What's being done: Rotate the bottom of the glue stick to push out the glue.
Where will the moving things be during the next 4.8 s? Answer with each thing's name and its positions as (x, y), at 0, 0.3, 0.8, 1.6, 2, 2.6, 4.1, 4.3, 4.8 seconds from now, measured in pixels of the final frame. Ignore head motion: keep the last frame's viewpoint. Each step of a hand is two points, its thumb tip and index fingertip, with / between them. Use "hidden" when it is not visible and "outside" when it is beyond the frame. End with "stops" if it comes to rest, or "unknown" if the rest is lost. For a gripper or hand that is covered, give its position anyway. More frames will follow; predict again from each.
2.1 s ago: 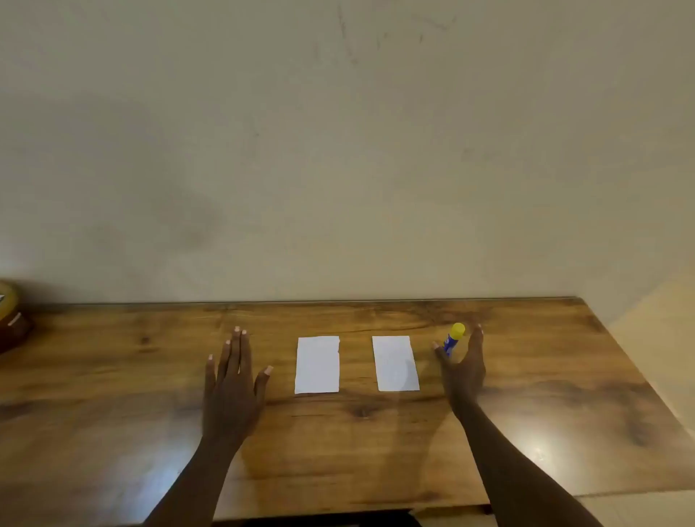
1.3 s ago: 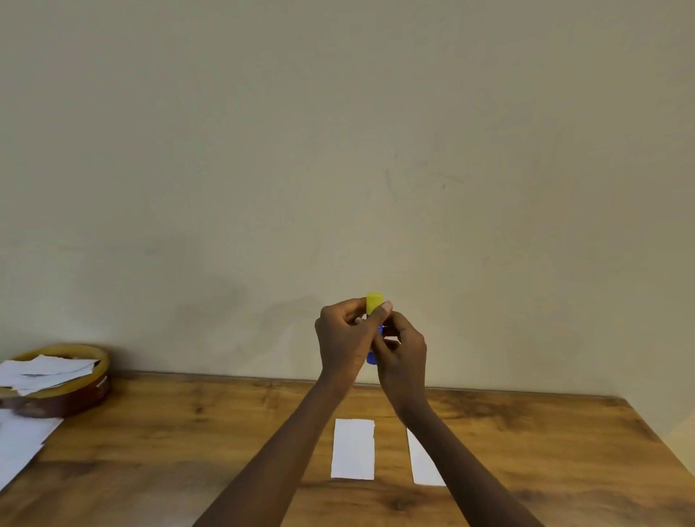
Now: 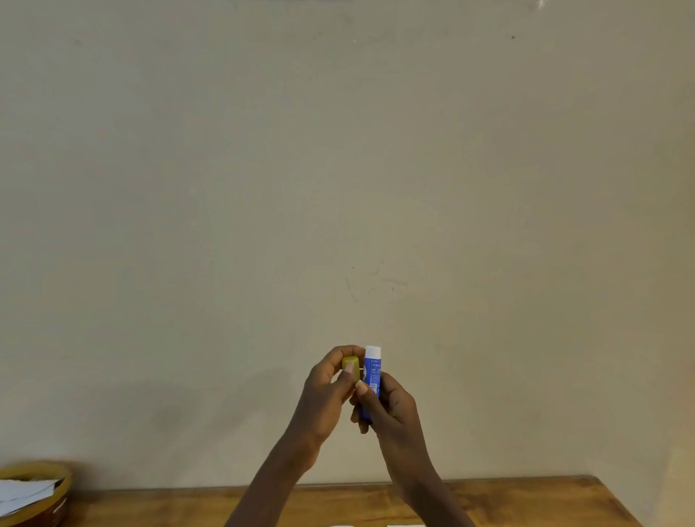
blue glue stick: (372, 382) (371, 381) (364, 370) (368, 370) (370, 370) (379, 379) stops
left hand: (355, 355)/(370, 351) (364, 361)/(375, 357) (363, 357)/(366, 347) (366, 358)/(366, 345) (368, 360)/(369, 349) (376, 362)/(377, 354) stops
right hand: (358, 381)/(352, 377) (356, 384)/(353, 379) (350, 398)/(362, 386) (367, 389)/(363, 389) (368, 395)/(364, 390) (372, 399)/(372, 395) (373, 399)/(374, 399) (385, 396)/(368, 400) (375, 401)/(369, 403)

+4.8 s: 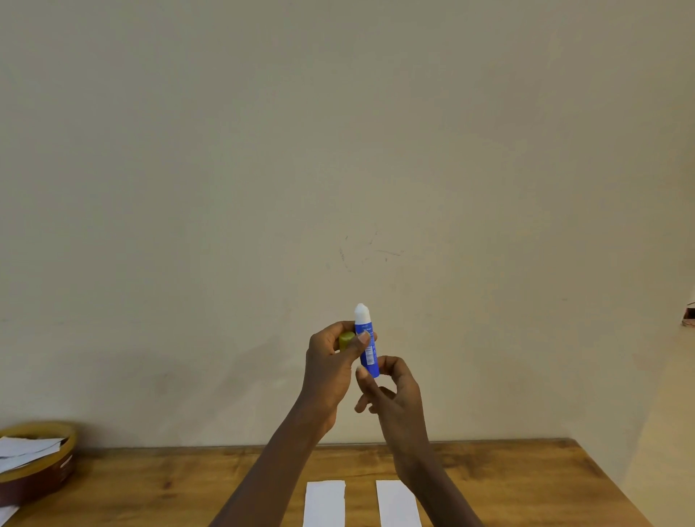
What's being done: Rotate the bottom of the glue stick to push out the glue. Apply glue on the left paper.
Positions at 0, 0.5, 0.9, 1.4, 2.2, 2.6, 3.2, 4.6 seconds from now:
blue glue stick: (367, 343) (366, 345) (372, 343) (367, 340) (360, 365) (345, 420) (343, 488) (320, 496)
yellow glue stick cap: (345, 341) (347, 342) (351, 341) (347, 340) (342, 366) (329, 422) (288, 525) outside
white paper with torn edge: (325, 505) (325, 505) (325, 505) (325, 505) (325, 505) (325, 505) (325, 505) (319, 519)
left hand: (366, 331)/(365, 323) (367, 332)/(364, 323) (370, 332)/(370, 323) (366, 331)/(364, 321) (360, 362)/(359, 352) (345, 416)/(345, 412) (298, 521)/(297, 518) outside
right hand: (364, 364)/(359, 365) (376, 364)/(359, 367) (363, 370)/(352, 364) (367, 365)/(362, 360) (355, 391)/(366, 372) (333, 436)/(348, 407) (324, 510)/(339, 486) (311, 500)/(313, 494)

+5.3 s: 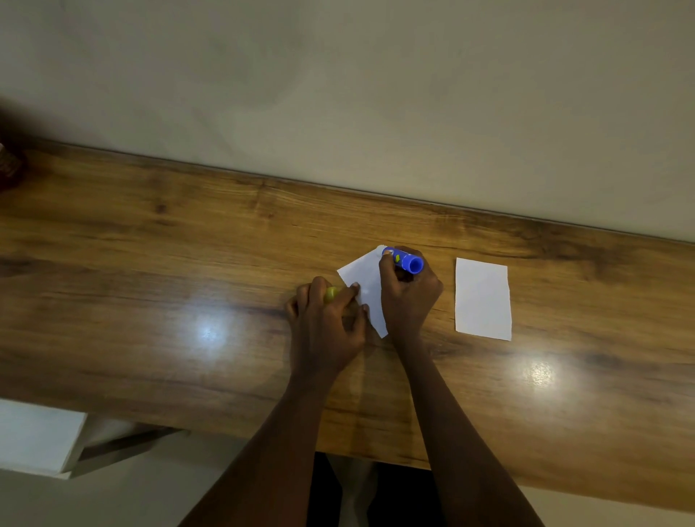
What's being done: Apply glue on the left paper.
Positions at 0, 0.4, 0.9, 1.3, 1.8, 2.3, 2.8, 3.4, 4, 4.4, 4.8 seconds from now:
blue glue stick: (404, 260) (410, 271) (383, 260) (375, 257) (373, 261) (404, 260) (390, 271) (387, 241) (361, 259) (386, 256) (403, 252)
white paper with torn edge: (371, 287) (376, 284) (364, 274) (353, 271) (352, 271) (367, 270) (366, 270) (365, 276) (346, 268) (353, 269) (361, 271)
right hand: (386, 256)/(393, 252) (389, 278)/(406, 255) (372, 284)/(370, 253) (361, 254)/(367, 245) (357, 256)/(364, 256) (390, 248)/(403, 248) (366, 283)/(385, 259) (364, 253)/(365, 232) (345, 254)/(352, 247) (372, 250)/(384, 246) (378, 256)/(394, 238)

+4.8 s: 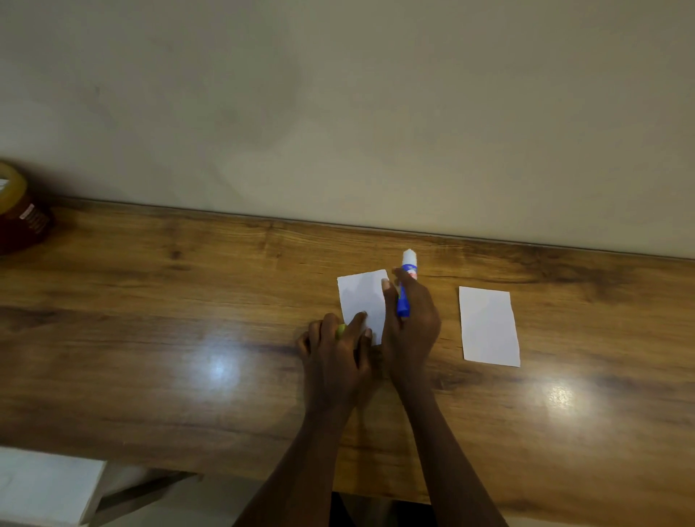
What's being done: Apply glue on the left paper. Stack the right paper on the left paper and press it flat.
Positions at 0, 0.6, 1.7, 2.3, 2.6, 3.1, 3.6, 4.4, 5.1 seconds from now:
blue glue stick: (406, 285) (389, 291) (402, 298) (403, 282) (382, 288) (473, 279) (617, 362) (622, 370) (622, 370)
yellow glue stick cap: (340, 329) (339, 330) (340, 328) (337, 330) (337, 329) (375, 320) (462, 346) (583, 383) (583, 383)
white paper with torn edge: (367, 304) (384, 314) (377, 302) (378, 308) (369, 305) (402, 307) (402, 307) (403, 309) (396, 304)
white paper with straight edges: (489, 326) (489, 326) (489, 326) (489, 326) (489, 326) (489, 326) (489, 326) (494, 321) (481, 313)
left hand: (366, 341)/(357, 321) (362, 334)/(356, 313) (363, 339)/(355, 318) (355, 340)/(354, 318) (355, 339)/(351, 313) (409, 307)/(376, 269) (603, 415)/(607, 340) (371, 305)/(365, 288) (362, 324)/(350, 286)
right hand: (382, 290)/(396, 272) (413, 314)/(374, 289) (389, 291)/(402, 287) (395, 284)/(406, 277) (374, 294)/(384, 275) (483, 286)/(507, 257) (604, 370)/(633, 355) (466, 320)/(490, 293) (490, 298)/(492, 283)

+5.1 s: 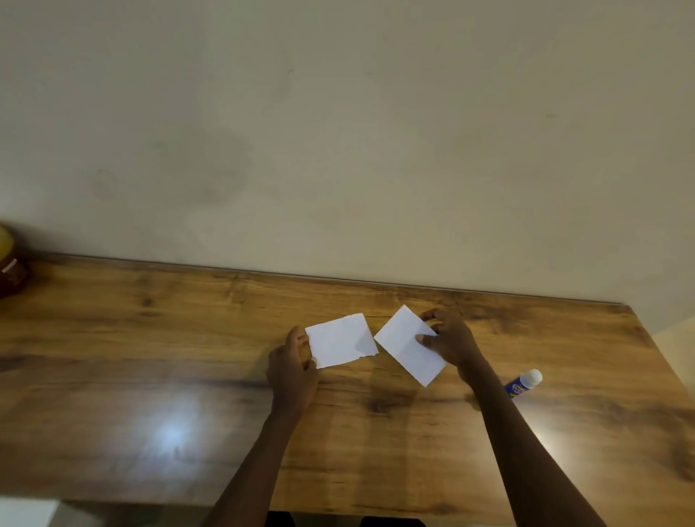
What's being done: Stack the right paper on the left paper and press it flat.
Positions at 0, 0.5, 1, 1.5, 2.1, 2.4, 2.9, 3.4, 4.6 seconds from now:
white paper with torn edge: (341, 340) (318, 333) hidden hidden hidden hidden hidden hidden hidden
white paper with straight edges: (412, 346) (354, 340) (344, 342) (341, 339) (347, 338) (349, 339) (349, 337) (357, 359) (361, 357)
left hand: (312, 358)/(302, 326) (321, 352)/(305, 321) (326, 357)/(319, 336) (327, 358)/(321, 338) (329, 362)/(322, 343) (329, 361)/(323, 344) (323, 358)/(321, 339) (318, 363)/(323, 346) (334, 357)/(317, 337)
right hand: (415, 332)/(418, 319) (347, 319)/(340, 311) (337, 327)/(334, 314) (346, 339)/(344, 323) (362, 342)/(361, 321) (351, 365)/(349, 349) (335, 367)/(332, 351) (335, 400)/(334, 385) (448, 407)/(459, 398)

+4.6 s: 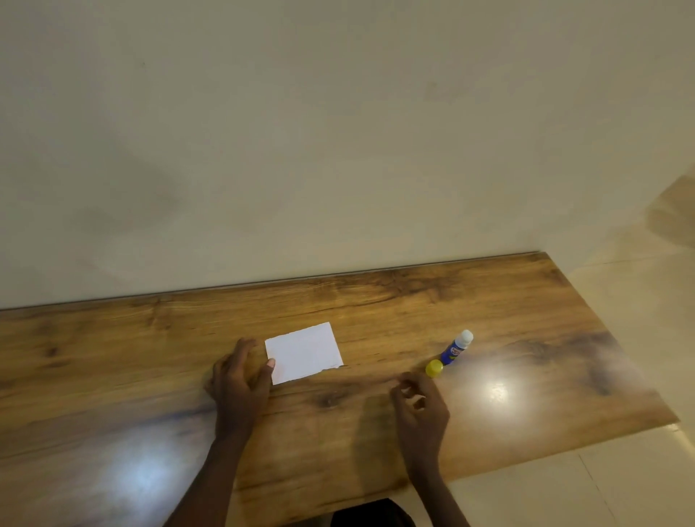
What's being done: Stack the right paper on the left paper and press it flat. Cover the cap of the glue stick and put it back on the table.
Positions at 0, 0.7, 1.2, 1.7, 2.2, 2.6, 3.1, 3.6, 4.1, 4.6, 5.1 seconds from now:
blue glue stick: (455, 349) (456, 346) (371, 297) (300, 129) (283, 82) (277, 61) (302, 84) (314, 97) (322, 84) (348, 87) (331, 92)
yellow glue stick cap: (434, 368) (426, 361) (323, 277) (230, 71) hidden hidden hidden hidden hidden hidden hidden
left hand: (278, 361)/(259, 344) (430, 366)/(432, 349) (328, 271)/(340, 245) (289, 55)/(299, 22) outside outside outside outside outside outside outside
right hand: (398, 384)/(405, 374) (449, 353)/(449, 338) (353, 295)/(360, 267) (317, 122)/(274, 145) (306, 160)/(246, 155) (331, 134)/(234, 192) (351, 134)/(260, 171) (363, 132)/(271, 179) (356, 148)/(280, 152) (357, 173)/(333, 156) (346, 164)/(312, 148)

